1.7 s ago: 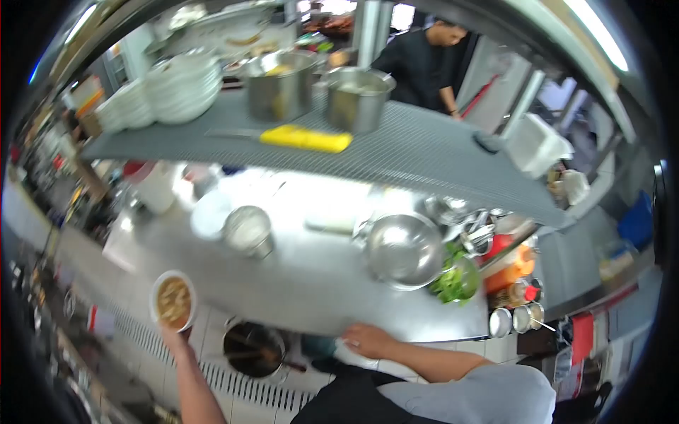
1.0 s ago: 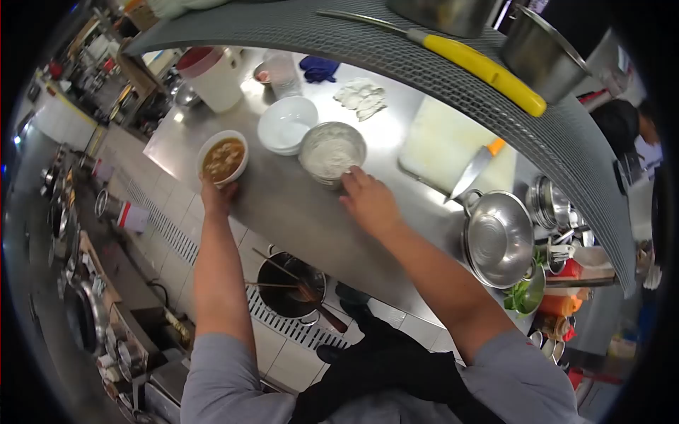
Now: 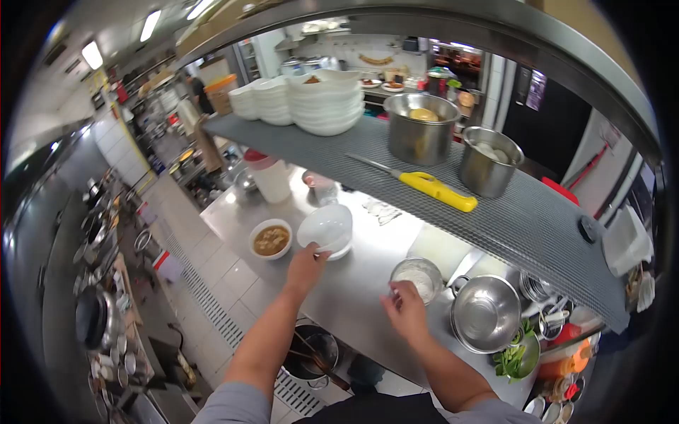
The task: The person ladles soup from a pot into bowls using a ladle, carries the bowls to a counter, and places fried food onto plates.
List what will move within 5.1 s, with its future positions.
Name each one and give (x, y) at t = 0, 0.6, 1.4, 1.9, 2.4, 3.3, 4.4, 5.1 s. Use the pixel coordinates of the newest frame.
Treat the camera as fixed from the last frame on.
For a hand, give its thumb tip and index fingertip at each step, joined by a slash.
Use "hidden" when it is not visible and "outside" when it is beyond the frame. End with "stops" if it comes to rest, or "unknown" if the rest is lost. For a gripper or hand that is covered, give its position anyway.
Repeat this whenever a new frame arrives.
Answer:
white bowl: (325, 229) outside hidden hidden hidden hidden hidden hidden
left hand: (327, 255)/(317, 251) outside unknown
right hand: (380, 301)/(389, 287) (222, 415)/(219, 409) unknown

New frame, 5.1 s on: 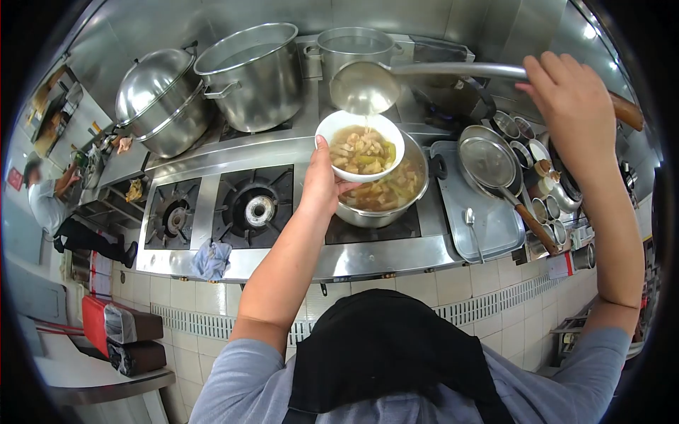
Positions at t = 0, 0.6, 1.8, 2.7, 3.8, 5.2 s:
white bowl: (360, 145) (289, 168) (276, 180) (280, 179) (278, 186) (277, 189)
metal ladle with wooden handle: (477, 70) (442, 137) (436, 162) (447, 159) (442, 113) (437, 166)
left hand: (318, 137)/(340, 143) (246, 172)/(270, 169) (232, 188)/(255, 180) (235, 187)/(259, 179) (232, 195)/(257, 187) (232, 195)/(256, 190)
right hand: (527, 87)/(535, 72) (465, 141)/(467, 136) (456, 167)/(471, 162) (485, 161)/(498, 148) (467, 116)/(464, 110) (466, 169)/(480, 165)

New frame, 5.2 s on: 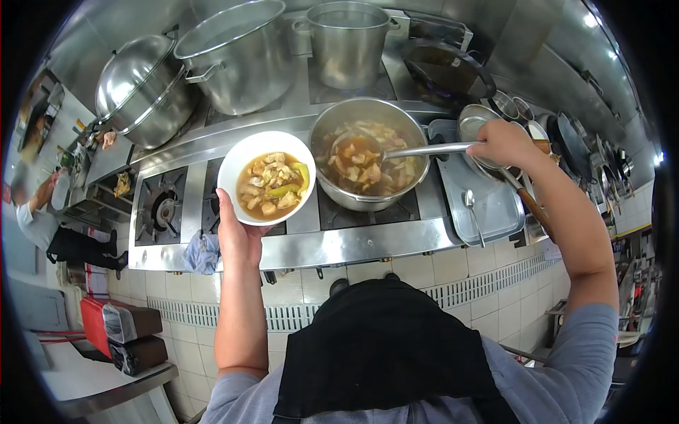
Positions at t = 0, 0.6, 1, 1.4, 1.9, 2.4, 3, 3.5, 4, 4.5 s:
white bowl: (266, 178) (267, 180) (269, 178) (269, 177) (268, 176) (269, 174) (272, 173) (267, 177) (270, 164) (299, 141)
metal ladle with wooden handle: (440, 148) (449, 133) (449, 131) (421, 129) (415, 157) (444, 176) (454, 169) (461, 158) (465, 111) (489, 13)
left hand: (218, 189)/(244, 179) (218, 191)/(245, 180) (221, 190)/(246, 181) (221, 188)/(248, 179) (220, 187)/(246, 176) (221, 184)/(247, 175) (224, 183)/(248, 172) (218, 188)/(242, 177) (224, 171)/(248, 165) (261, 136)/(276, 138)
right hand: (472, 154)/(486, 149) (485, 142)/(498, 136) (478, 138)/(483, 130) (447, 136)/(447, 131) (439, 161)/(439, 156) (471, 183)/(487, 179) (485, 177)/(500, 173) (505, 158)/(516, 154) (520, 111)/(540, 122) (562, 22)/(591, 48)

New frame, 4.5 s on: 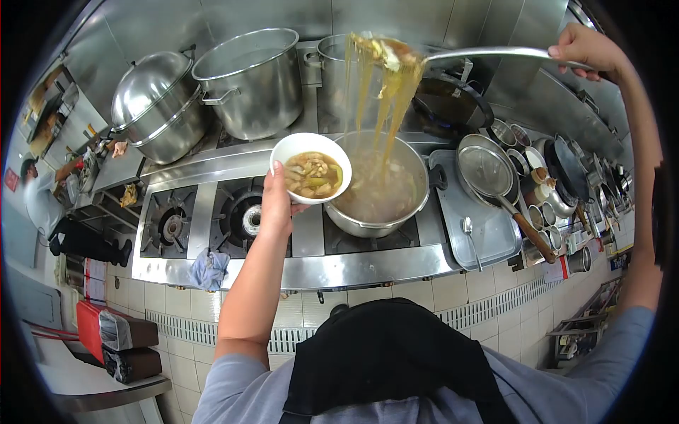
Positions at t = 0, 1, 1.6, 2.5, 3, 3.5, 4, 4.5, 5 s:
white bowl: (311, 169) (362, 156) (338, 157) (329, 147) (338, 131) (325, 144) (350, 157) (318, 151) (290, 168)
metal ladle with wooden handle: (483, 51) (474, 112) (479, 126) (472, 159) (444, 168) (470, 140) (467, 93) (478, 124) (432, 165)
left hand: (277, 162)/(289, 165) (325, 147)/(339, 152) (299, 152)/(321, 158) (288, 146)/(312, 147) (296, 127)/(319, 130) (288, 141)/(308, 144) (312, 147)/(333, 154) (276, 149)/(301, 151) (248, 171)/(270, 170)
right hand: (548, 53)/(574, 72) (514, 114)/(531, 108) (530, 133)/(547, 141) (504, 165)/(518, 158) (472, 171)/(488, 165) (513, 140)/(528, 143) (513, 98)/(532, 92) (511, 132)/(530, 128) (451, 164)/(465, 155)

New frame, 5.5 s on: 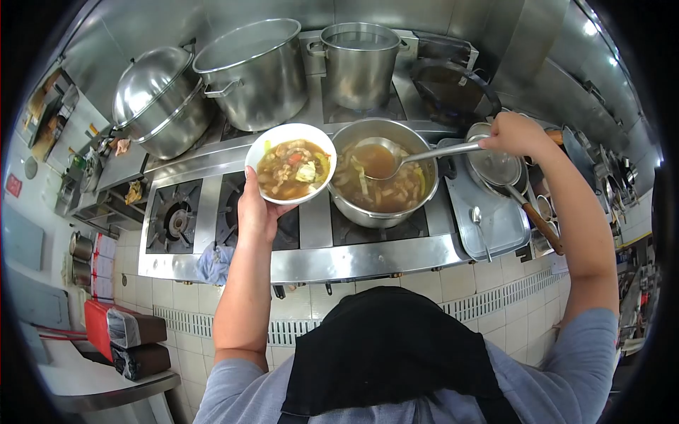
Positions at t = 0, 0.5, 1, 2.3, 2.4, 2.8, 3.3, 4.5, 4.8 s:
white bowl: (291, 163) (316, 153) (368, 144) (356, 173) (378, 183) (477, 287) outside outside outside
metal ladle with wooden handle: (451, 149) (482, 91) (483, 92) (436, 180) (448, 183) stops
left hand: (248, 168)/(272, 167) (277, 153)/(295, 155) (330, 134)/(346, 142) (305, 158)/(327, 164) (330, 165)/(350, 170) (447, 253)/(453, 250) (505, 396)/(497, 397) outside (508, 412)/(494, 418)
right hand: (484, 147)/(502, 144) (537, 87)/(561, 97) (530, 75)/(552, 71) (449, 191)/(453, 182) (451, 196)/(442, 190) (569, 354)/(548, 328) outside outside outside

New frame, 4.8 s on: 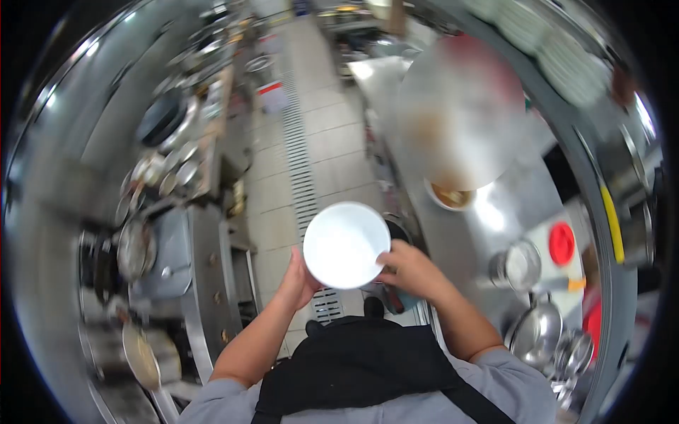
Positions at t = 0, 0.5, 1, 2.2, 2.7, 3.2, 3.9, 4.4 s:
white bowl: (347, 245) (215, 370) (206, 413) (196, 415) (201, 413) (205, 418) (203, 415) (190, 417)
metal ladle with wooden handle: (129, 329) (129, 329) (120, 344) (117, 331) (97, 339) (112, 343) (116, 336) (118, 339)
left hand: (299, 243)/(329, 244) (202, 386)/(214, 375) outside/(209, 419) outside/(201, 422) outside/(205, 421) outside outside/(207, 421) outside/(195, 423)
right hand: (380, 280)/(381, 265) (154, 350)/(143, 347) (116, 334)/(115, 332) (113, 320)/(108, 313) (87, 327)/(79, 319) (102, 332)/(94, 320) (113, 329)/(107, 317) (119, 335)/(115, 325)

